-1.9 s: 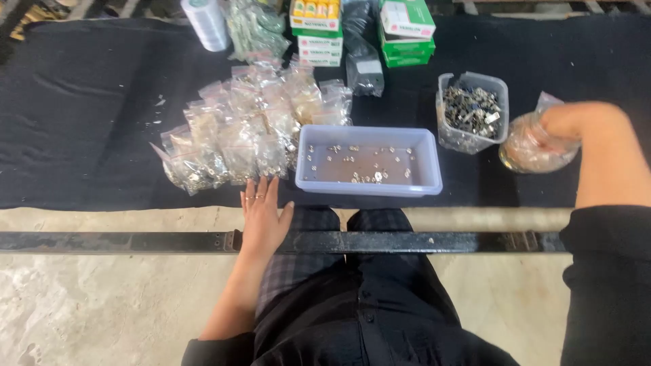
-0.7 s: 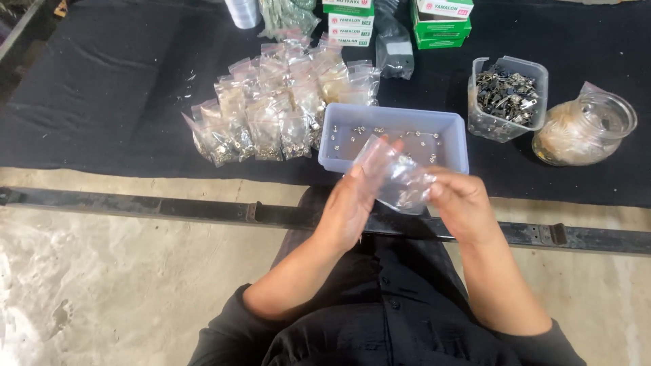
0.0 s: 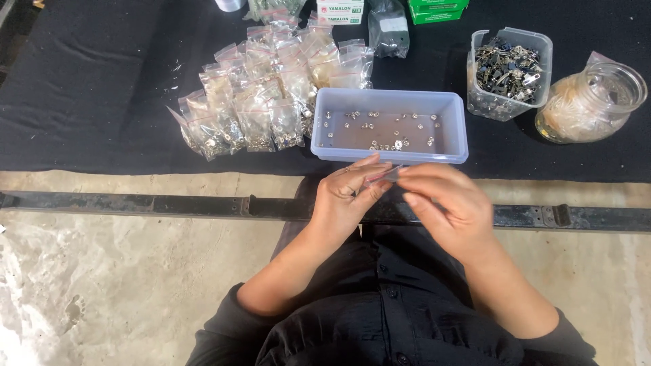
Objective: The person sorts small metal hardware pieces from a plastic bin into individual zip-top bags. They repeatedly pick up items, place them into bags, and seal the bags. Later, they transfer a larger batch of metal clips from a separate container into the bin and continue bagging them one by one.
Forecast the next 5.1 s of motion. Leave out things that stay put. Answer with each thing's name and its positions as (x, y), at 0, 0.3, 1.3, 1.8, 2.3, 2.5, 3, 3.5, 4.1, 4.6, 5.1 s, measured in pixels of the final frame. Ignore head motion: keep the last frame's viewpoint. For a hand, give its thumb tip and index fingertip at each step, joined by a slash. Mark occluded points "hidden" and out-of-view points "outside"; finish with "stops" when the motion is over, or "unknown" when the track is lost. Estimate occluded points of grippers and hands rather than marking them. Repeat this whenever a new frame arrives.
small clear zip-top bag: (382, 177) (376, 211) (365, 250) (339, 191) (329, 182) (329, 182) (300, 140) (330, 107) (337, 107) stops
left hand: (392, 184)/(391, 167) (391, 217)/(393, 202) (375, 263)/(372, 253) (350, 203)/(353, 171) (341, 193)/(338, 170) (340, 195)/(337, 172) (307, 137)/(304, 111) (350, 107)/(332, 79) stops
right hand: (402, 196)/(399, 181) (389, 217)/(376, 210) (374, 263)/(369, 259) (378, 125)/(371, 123) (337, 124)/(333, 117) (332, 133)/(328, 133) (379, 126)/(370, 122) (351, 134)/(342, 134) (415, 134)/(414, 131) (376, 143)/(377, 145) (348, 151)/(352, 151)

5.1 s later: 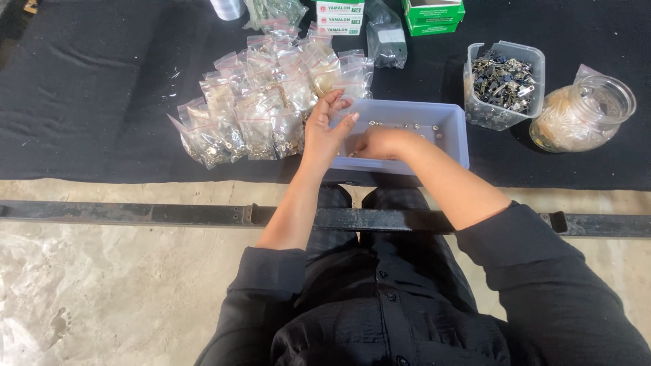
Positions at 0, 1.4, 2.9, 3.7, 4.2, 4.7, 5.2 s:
small clear zip-top bag: (343, 115) (363, 125) (343, 117) stops
left hand: (357, 116)/(340, 91) (376, 138)/(367, 110) (356, 115)/(340, 94) stops
right hand: (352, 159)/(356, 158) (371, 105)/(370, 100) (429, 142)/(421, 140) (410, 132)/(402, 129) (384, 149)/(379, 147) (379, 163)/(375, 165) (385, 165)/(383, 161)

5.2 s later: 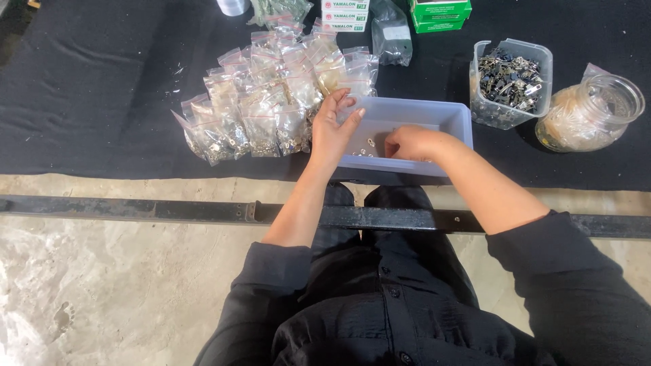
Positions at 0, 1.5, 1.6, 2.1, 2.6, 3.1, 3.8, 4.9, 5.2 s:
small clear zip-top bag: (349, 113) (368, 121) (368, 121) (365, 122) (329, 105) (345, 103) (372, 127) stops
left hand: (363, 112)/(347, 90) (379, 137)/(372, 111) (380, 139)/(372, 112) (377, 129)/(365, 99) (331, 100)/(306, 77) (353, 103)/(334, 74) (381, 133)/(371, 100) (378, 139)/(369, 96) (381, 141)/(371, 98)
right hand: (389, 162)/(387, 158) (380, 115)/(374, 110) (378, 115)/(373, 110) (394, 126)/(387, 125) (352, 145)/(345, 142) (385, 155)/(384, 161) (396, 159)/(394, 156) (403, 146)/(398, 140) (391, 113)/(390, 104)

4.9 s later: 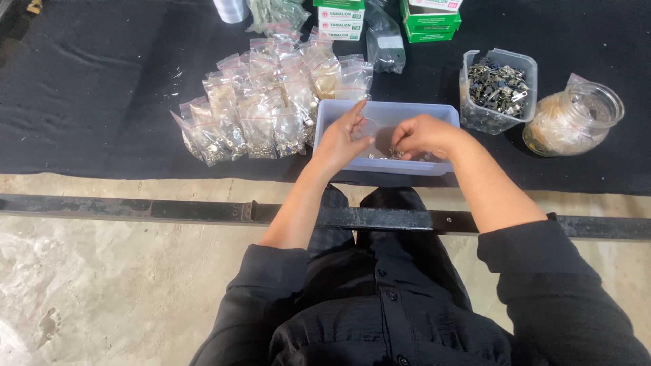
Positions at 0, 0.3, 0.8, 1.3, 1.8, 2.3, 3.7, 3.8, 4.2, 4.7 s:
small clear zip-top bag: (365, 132) (367, 129) (363, 129) (362, 129) (359, 126) (358, 126) (367, 127) (366, 129) (375, 138) (386, 178)
left hand: (373, 142)/(364, 100) (375, 144)/(366, 103) (373, 142)/(362, 100) (375, 142)/(364, 98) (369, 133)/(352, 93) (367, 134)/(350, 92) (360, 122)/(342, 82) (357, 120)/(342, 82) (376, 123)/(365, 89) (384, 160)/(398, 147)
right hand: (397, 150)/(392, 144) (386, 118)/(384, 109) (380, 121)/(372, 115) (376, 122)/(368, 118) (381, 155)/(380, 153) (396, 165)/(389, 162) (386, 128)/(373, 109) (374, 136)/(363, 113) (369, 142)/(371, 128) (390, 171)/(396, 176)

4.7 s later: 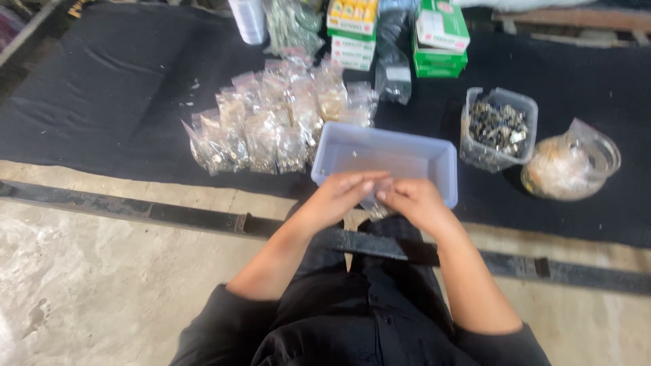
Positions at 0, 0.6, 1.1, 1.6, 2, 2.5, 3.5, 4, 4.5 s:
small clear zip-top bag: (375, 202) (399, 99) (392, 117) stops
small amber-tinted zip-top bag: hidden hidden hidden hidden hidden hidden (615, 128) (417, 258) (401, 285)
left hand: (373, 185)/(388, 174) (310, 187)/(298, 158) (307, 188)/(294, 158) (303, 190)/(292, 161) (302, 191)/(292, 161) (303, 192)/(292, 163) (312, 188)/(299, 157) (403, 283)/(434, 231) (414, 349)/(442, 305)
right hand: (382, 197)/(388, 202) (404, 93)/(402, 90) (413, 105)/(412, 95) (611, 148)/(604, 151) (566, 142)/(594, 139) (581, 152)/(573, 160) (635, 142)/(639, 143) (411, 240)/(401, 257) (392, 281)/(383, 280)

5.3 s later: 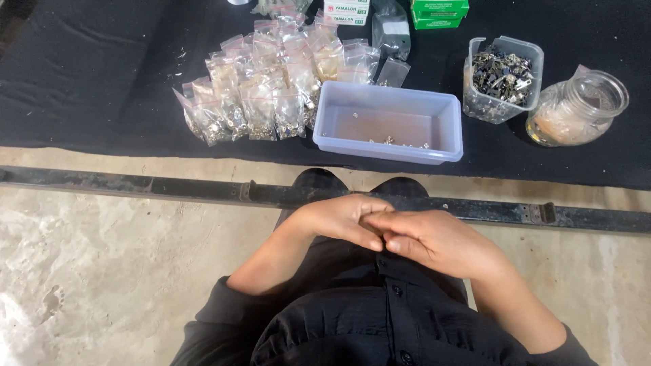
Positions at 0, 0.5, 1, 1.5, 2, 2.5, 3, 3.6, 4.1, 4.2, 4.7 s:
small amber-tinted zip-top bag: (374, 224) (344, 181) (312, 179) (309, 182) (308, 184) (308, 184) (311, 185) stops
left hand: (383, 250)/(395, 232) (353, 200)/(363, 180) (316, 178)/(328, 162) (315, 183)/(327, 167) (316, 183)/(328, 167) (314, 186)/(327, 171) (315, 185)/(327, 170) (315, 185)/(327, 169) (314, 185)/(327, 170) (315, 184)/(327, 170) (317, 177)/(330, 164)
right hand: (384, 234)/(361, 215) (396, 121)/(386, 118) (336, 134)/(329, 134) (339, 143)/(336, 144) (326, 135)/(320, 134) (362, 145)/(360, 148) (420, 128)/(409, 123) (396, 125)/(406, 139) (412, 160)/(409, 150) (413, 160)/(408, 151) (394, 155)/(418, 157)

